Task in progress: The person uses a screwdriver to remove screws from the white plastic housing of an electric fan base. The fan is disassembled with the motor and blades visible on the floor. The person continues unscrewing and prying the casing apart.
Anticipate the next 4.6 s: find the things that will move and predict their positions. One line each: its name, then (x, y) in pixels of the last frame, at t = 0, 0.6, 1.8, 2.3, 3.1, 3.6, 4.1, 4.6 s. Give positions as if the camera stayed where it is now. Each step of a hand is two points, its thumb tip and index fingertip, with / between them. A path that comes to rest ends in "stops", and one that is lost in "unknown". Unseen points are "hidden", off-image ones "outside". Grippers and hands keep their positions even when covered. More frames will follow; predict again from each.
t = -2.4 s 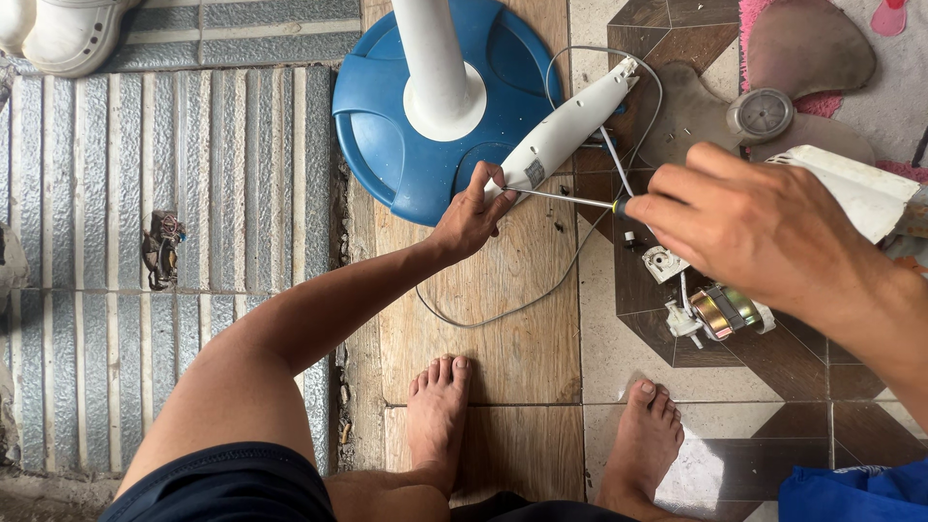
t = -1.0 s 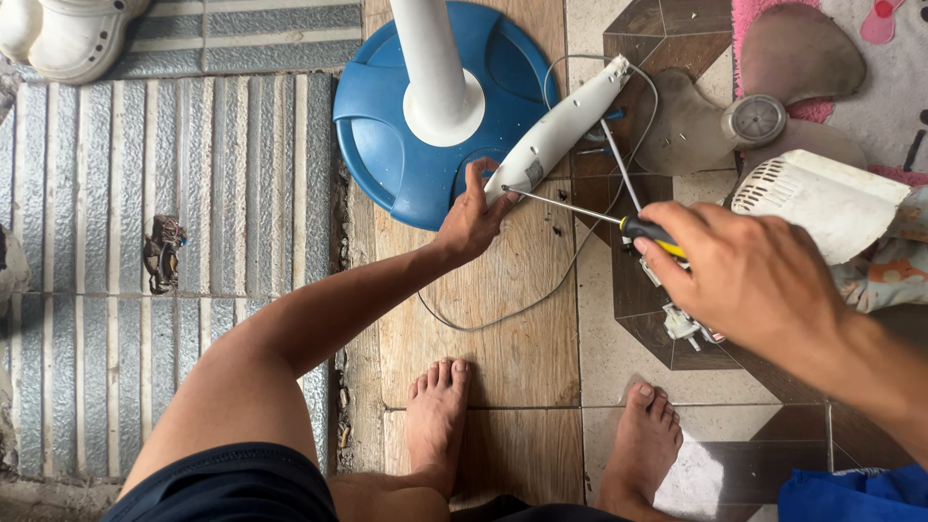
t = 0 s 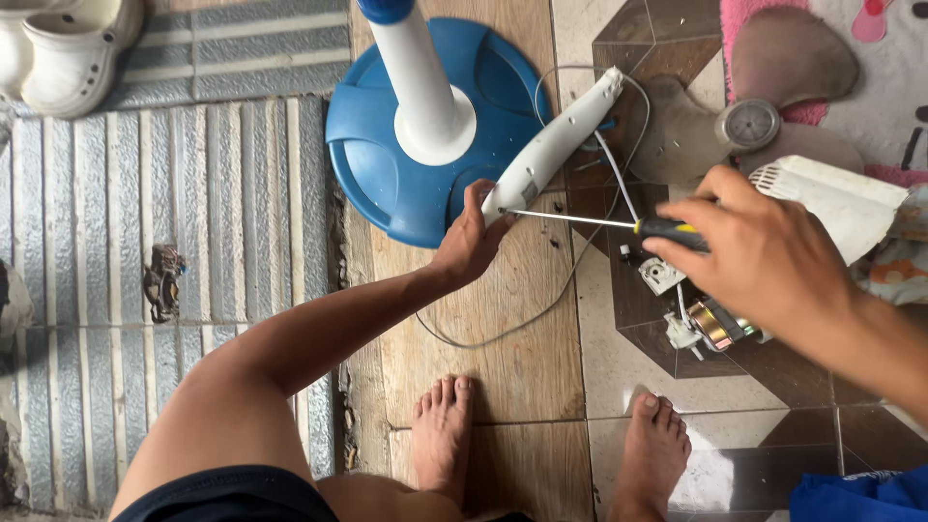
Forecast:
black and yellow screwdriver: (634, 225) (555, 194) (569, 202) (579, 204) (565, 205) (558, 203) (538, 202) (526, 198)
long white plastic fan housing: (554, 146) (543, 150) (560, 169) stops
right hand: (660, 252)/(677, 216) (585, 223)/(613, 174) (586, 225)/(628, 208) (600, 227)/(640, 212) (593, 217)/(630, 201) (585, 218)/(620, 200) (552, 228)/(591, 193) (542, 234)/(570, 186)

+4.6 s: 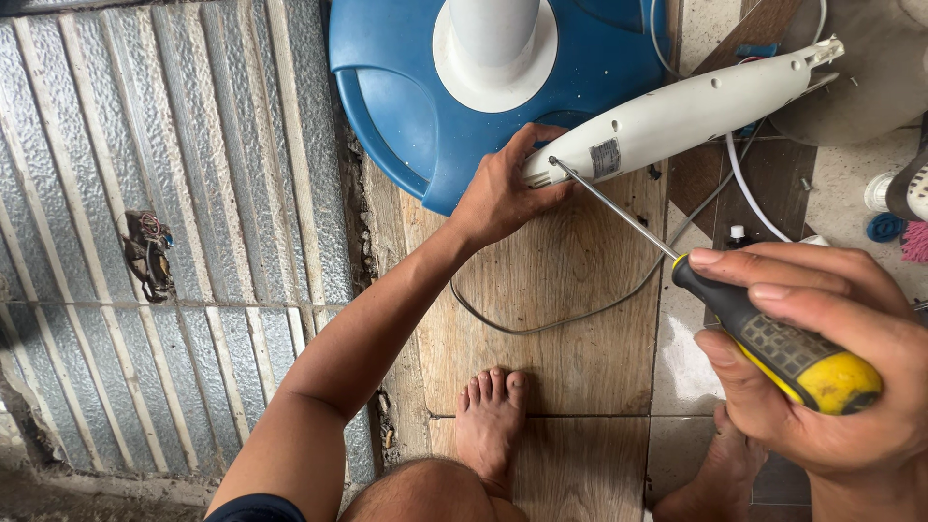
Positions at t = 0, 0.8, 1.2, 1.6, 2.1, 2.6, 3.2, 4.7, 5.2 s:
black and yellow screwdriver: (679, 261) (725, 252) (662, 291) (661, 273) (663, 287) (631, 373) (635, 318) (704, 288) outside
long white plastic fan housing: (679, 116) (680, 114) (681, 115) (679, 117) (680, 110) (683, 91) (690, 88) (697, 87) (690, 92)
left hand: (574, 188)/(564, 138) (579, 189)/(564, 137) (574, 190)/(566, 136) (583, 187)/(565, 135) (586, 179)/(567, 118) (580, 167)/(564, 109) (591, 158)/(566, 109) (594, 152)/(572, 103) (587, 154)/(563, 107)
right hand: (698, 326)/(782, 283) (770, 324)/(817, 280) (690, 381)/(703, 352) (690, 338)/(765, 295) (713, 346)/(842, 299) (646, 433)/(707, 399) (643, 367)/(687, 332) (742, 314)/(817, 333) outside

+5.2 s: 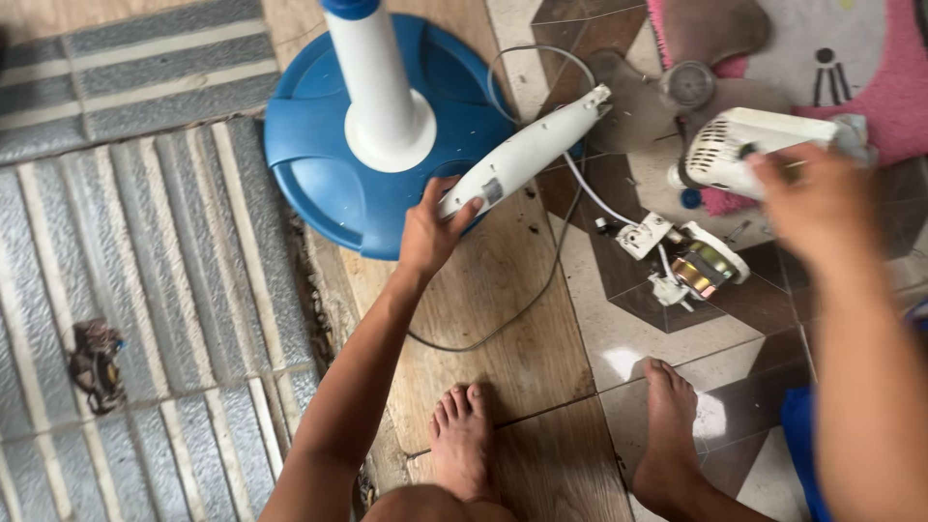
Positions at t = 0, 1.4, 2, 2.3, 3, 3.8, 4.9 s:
black and yellow screwdriver: (751, 154) (624, 81) (496, 143) (481, 151) (504, 163) (578, 231) (520, 203)
left hand: (479, 202)/(456, 181) (471, 185)/(453, 177) (487, 205)/(461, 176) (487, 202)/(462, 172) (487, 205)/(460, 177) (490, 208)/(464, 167) (493, 206)/(466, 164)
right hand: (750, 164)/(781, 162) (625, 109)/(639, 109) (494, 172)/(497, 170) (472, 178)/(477, 173) (505, 201)/(510, 167) (602, 257)/(591, 227) (551, 211)/(565, 183)

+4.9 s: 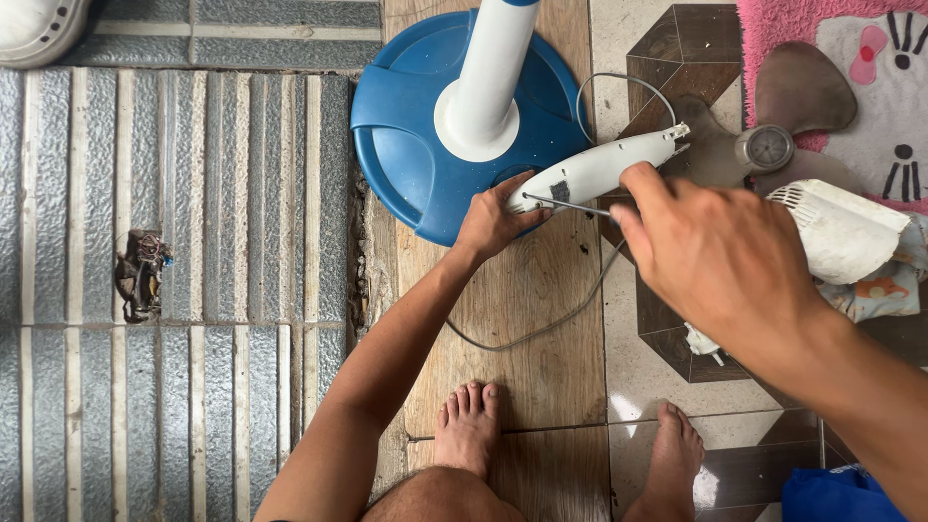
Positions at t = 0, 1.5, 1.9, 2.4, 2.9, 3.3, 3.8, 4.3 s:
black and yellow screwdriver: (602, 213) (589, 202) (595, 187) (585, 189) (590, 187) (582, 192) (574, 187) (573, 193)
right hand: (632, 227)/(650, 205) (594, 220)/(632, 162) (609, 203)/(626, 154) (606, 197)/(626, 157) (590, 203)/(621, 157) (587, 214)/(615, 161) (615, 219)/(667, 188) (611, 201)/(678, 185)

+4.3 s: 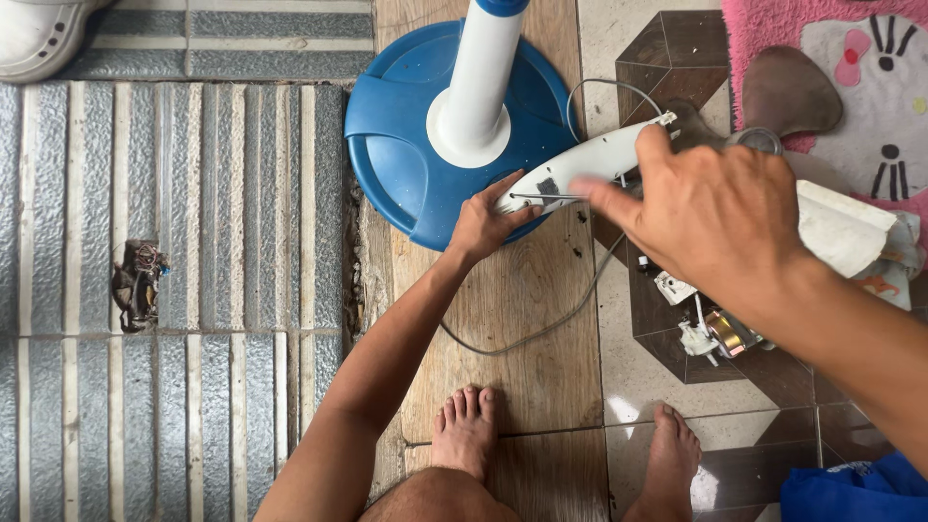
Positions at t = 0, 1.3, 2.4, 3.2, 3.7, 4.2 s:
black and yellow screwdriver: (566, 196) (579, 203) (700, 142) (589, 189) (584, 199) (710, 213)
long white plastic fan housing: (584, 165) (590, 162) (571, 136) (582, 147) (585, 148) (590, 168)
left hand: (540, 214)/(521, 171) (542, 211)/(522, 170) (523, 189)/(511, 173) (527, 208)/(520, 180) (531, 208)/(522, 180) (534, 232)/(521, 177)
right hand: (603, 203)/(668, 186) (590, 208)/(634, 208) (681, 170)/(692, 172) (551, 212)/(548, 213) (549, 221)/(562, 221) (732, 231)/(735, 201)

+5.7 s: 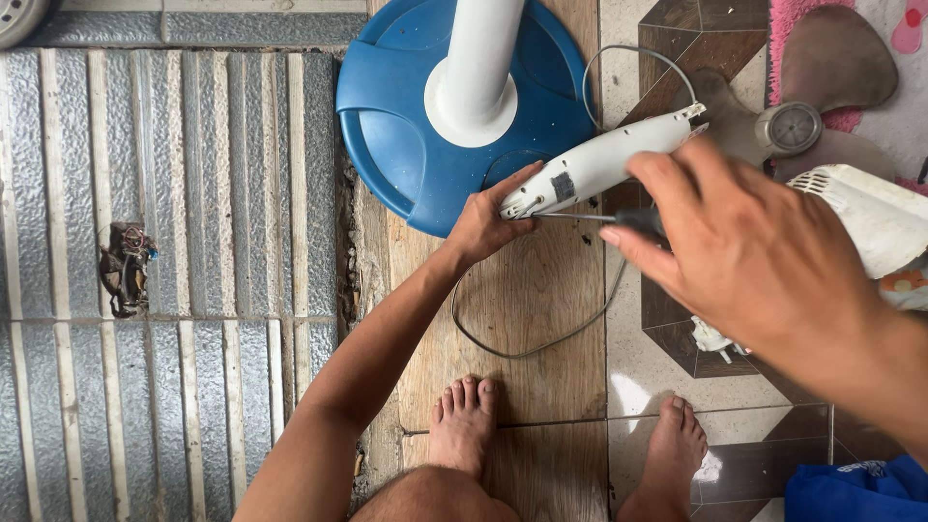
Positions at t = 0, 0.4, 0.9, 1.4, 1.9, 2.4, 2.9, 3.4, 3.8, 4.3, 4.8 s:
black and yellow screwdriver: (612, 218) (622, 190) (602, 200) (602, 206) (608, 209) (619, 212) (615, 217) (635, 219) (634, 220) (614, 216) (615, 206)
right hand: (618, 241)/(661, 166) (636, 197)/(655, 125) (628, 227)/(626, 182) (622, 206)/(664, 179) (631, 236)/(658, 197) (653, 249)/(650, 201) (651, 253)/(650, 214) (654, 244)/(683, 209) (652, 252)/(682, 216) (651, 251)/(642, 209) (667, 214)/(722, 178)

